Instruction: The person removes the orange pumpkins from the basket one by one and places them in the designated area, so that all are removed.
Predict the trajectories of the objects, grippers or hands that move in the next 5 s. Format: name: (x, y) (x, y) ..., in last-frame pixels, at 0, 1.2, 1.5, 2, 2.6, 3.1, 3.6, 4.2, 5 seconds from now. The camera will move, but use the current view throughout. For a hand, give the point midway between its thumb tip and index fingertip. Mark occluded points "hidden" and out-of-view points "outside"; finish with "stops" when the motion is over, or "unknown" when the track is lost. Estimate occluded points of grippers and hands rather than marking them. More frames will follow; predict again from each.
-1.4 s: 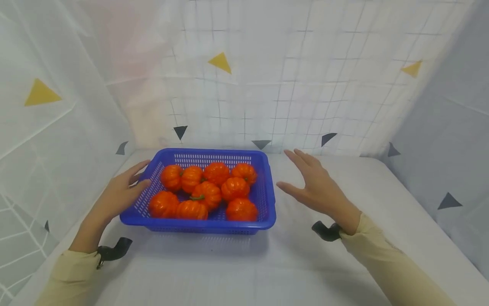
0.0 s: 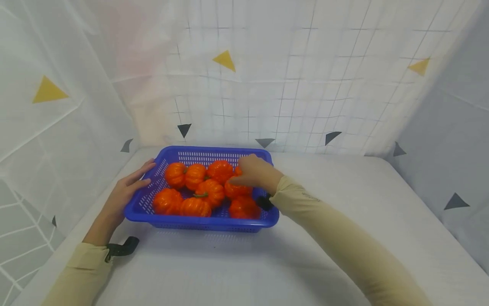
small orange pumpkin: (237, 188) (235, 186) (237, 185) (243, 183) (249, 178) (269, 165) (283, 156) (288, 162) (286, 173)
right hand: (240, 181) (238, 186) (240, 185) (246, 180) (255, 179) (275, 166) (289, 155) (293, 164) (293, 174)

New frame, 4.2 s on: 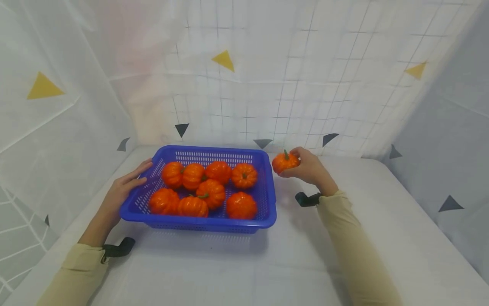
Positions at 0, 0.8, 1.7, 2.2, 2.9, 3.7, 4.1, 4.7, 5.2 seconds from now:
small orange pumpkin: (286, 163) (284, 174) (285, 178) stops
small orange pumpkin: (244, 176) (244, 176) (244, 176) (244, 176) (243, 176) (241, 181) (240, 178) (243, 170) (256, 162)
right hand: (290, 165) (291, 175) (259, 147) (240, 160) (243, 171) (245, 180) (246, 180) (244, 169) (257, 159)

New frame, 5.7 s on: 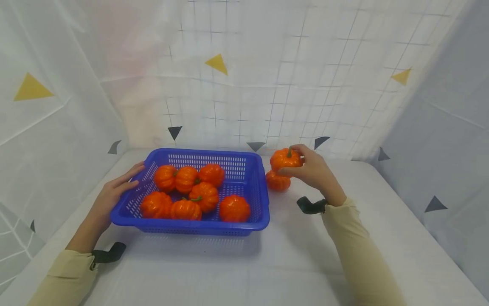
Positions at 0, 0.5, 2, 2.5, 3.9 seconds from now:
small orange pumpkin: (286, 162) (303, 163) (305, 178) stops
right hand: (289, 160) (308, 159) (311, 175) (306, 178) (222, 162)

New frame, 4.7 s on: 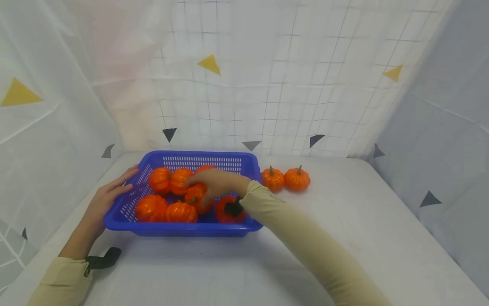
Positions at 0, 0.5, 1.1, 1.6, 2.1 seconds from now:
small orange pumpkin: (199, 198) (199, 201) (201, 200) (202, 194) (215, 181)
right hand: (198, 197) (200, 203) (201, 202) (203, 195) (213, 183)

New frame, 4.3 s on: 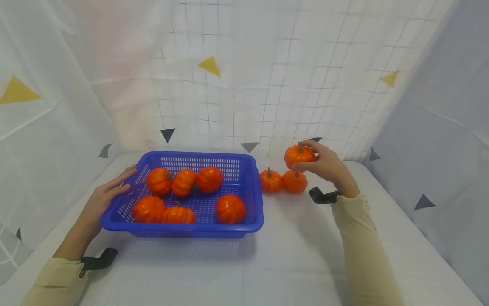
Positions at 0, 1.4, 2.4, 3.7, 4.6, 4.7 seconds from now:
small orange pumpkin: (300, 157) (322, 166) (320, 175) (320, 180) stops
right hand: (301, 155) (324, 163) (323, 172) (300, 152) (214, 185) (213, 187)

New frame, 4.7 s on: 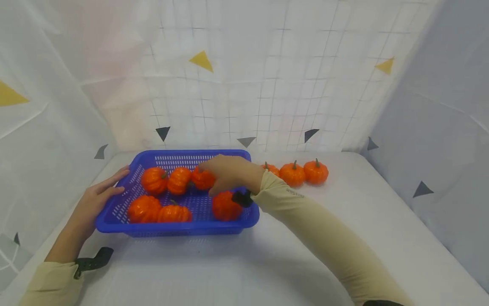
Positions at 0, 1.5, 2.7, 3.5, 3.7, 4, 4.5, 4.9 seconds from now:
small orange pumpkin: (227, 206) (225, 204) (216, 194) (211, 176) (221, 173) (230, 170) (245, 168) (260, 170)
right hand: (209, 184) (224, 206) (215, 197) (216, 177) (222, 174) (229, 171) (244, 166) (260, 167)

